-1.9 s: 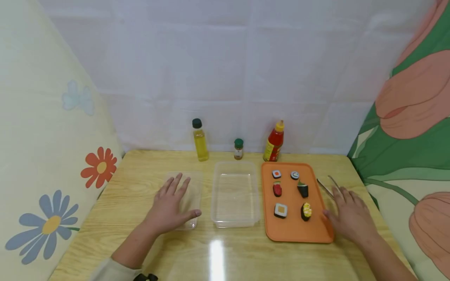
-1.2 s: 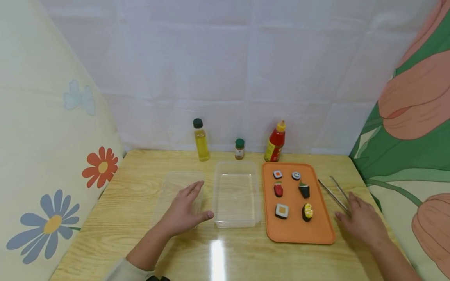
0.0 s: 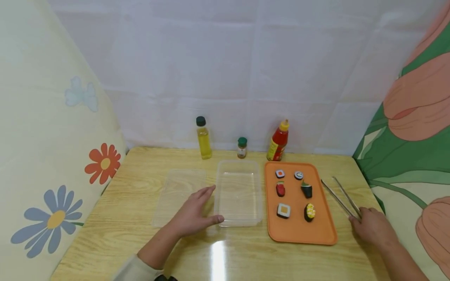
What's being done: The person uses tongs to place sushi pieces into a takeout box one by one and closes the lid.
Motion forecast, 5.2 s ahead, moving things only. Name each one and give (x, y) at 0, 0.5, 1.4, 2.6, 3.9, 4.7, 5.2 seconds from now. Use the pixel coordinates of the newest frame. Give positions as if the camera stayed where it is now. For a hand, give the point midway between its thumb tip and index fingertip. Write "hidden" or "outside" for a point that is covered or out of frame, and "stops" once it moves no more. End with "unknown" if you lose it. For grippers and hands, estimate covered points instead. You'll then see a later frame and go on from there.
metal tongs: (345, 201) (345, 200) (345, 198) (330, 186) (306, 187) stops
right hand: (339, 211) (341, 209) (338, 205) (323, 197) (301, 194) (296, 194) (297, 194)

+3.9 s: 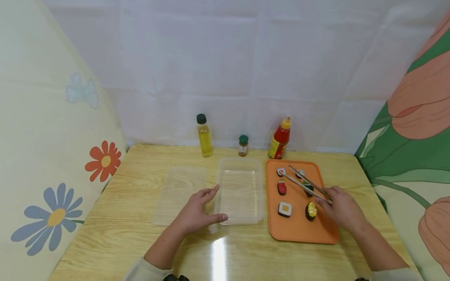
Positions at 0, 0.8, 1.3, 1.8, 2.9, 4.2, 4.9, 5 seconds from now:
metal tongs: (308, 187) (305, 187) (305, 186) (306, 187) (306, 184) (297, 178) (285, 176) (284, 176)
small sushi roll with red center: (281, 172) (281, 172) (282, 171) (283, 172) (283, 169) (270, 165) (258, 165) (257, 165)
right hand: (302, 193) (298, 192) (298, 193) (298, 193) (301, 192) (293, 187) (283, 185) (281, 185)

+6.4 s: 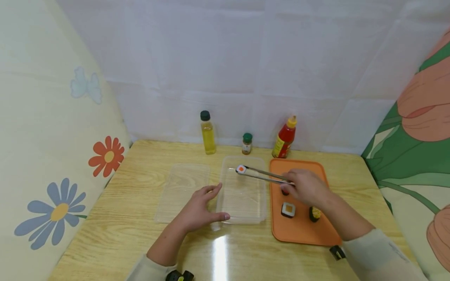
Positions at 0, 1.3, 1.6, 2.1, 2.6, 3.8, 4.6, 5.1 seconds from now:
metal tongs: (267, 176) (253, 171) (253, 171) (257, 170) (264, 168) (282, 176) (291, 182) (301, 187)
small sushi roll with red center: (241, 169) (230, 173) stops
right hand: (265, 182) (250, 174) (251, 174) (253, 170) (260, 170) (280, 182) (290, 191) (299, 196)

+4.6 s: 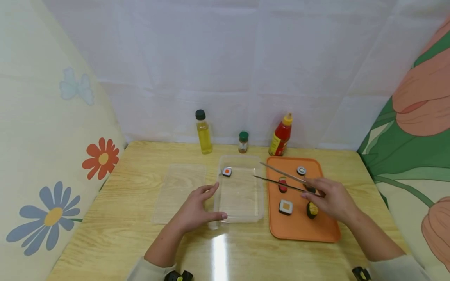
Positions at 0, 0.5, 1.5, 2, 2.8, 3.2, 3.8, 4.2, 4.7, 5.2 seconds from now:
metal tongs: (288, 180) (298, 185) (310, 194) (313, 197) (310, 198) (310, 197) (310, 193) (309, 192) (307, 187) (301, 183)
red-topped oval sushi: (283, 185) (283, 185) (283, 185) (283, 185) (281, 184) (281, 183) (280, 180) (278, 178) (274, 173) (268, 172)
right hand: (287, 189) (296, 194) (308, 204) (310, 206) (305, 205) (307, 205) (309, 203) (308, 200) (307, 196) (300, 192)

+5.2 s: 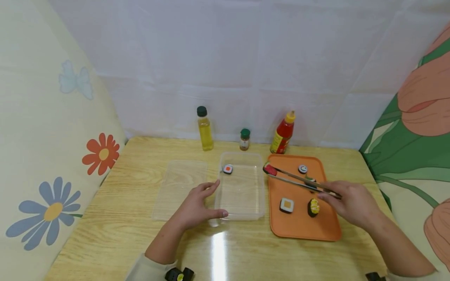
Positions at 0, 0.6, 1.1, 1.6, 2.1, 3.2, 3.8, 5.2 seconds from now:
metal tongs: (303, 182) (294, 180) (283, 178) (274, 179) (263, 180) (254, 181) (260, 182) (293, 185)
red-topped oval sushi: (270, 170) (261, 169) (250, 170) (243, 172) (235, 176) (229, 179) stops
right hand: (302, 191) (292, 188) (282, 186) (272, 185) (263, 183) (250, 182) (256, 184) (291, 193)

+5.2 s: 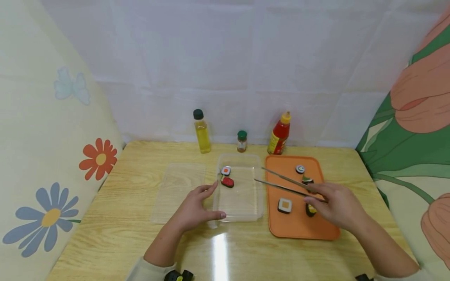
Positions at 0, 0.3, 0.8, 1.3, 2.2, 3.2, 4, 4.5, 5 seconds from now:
metal tongs: (290, 185) (297, 187) (310, 197) (317, 207) (318, 215) (314, 205) (309, 191) (300, 188) (287, 189)
square sushi roll with orange center: (285, 205) (285, 205) (285, 205) (285, 205) (285, 205) (281, 196) (273, 183) (264, 182) (252, 184)
right hand: (289, 193) (297, 197) (309, 205) (316, 215) (317, 220) (315, 211) (309, 198) (299, 194) (287, 193)

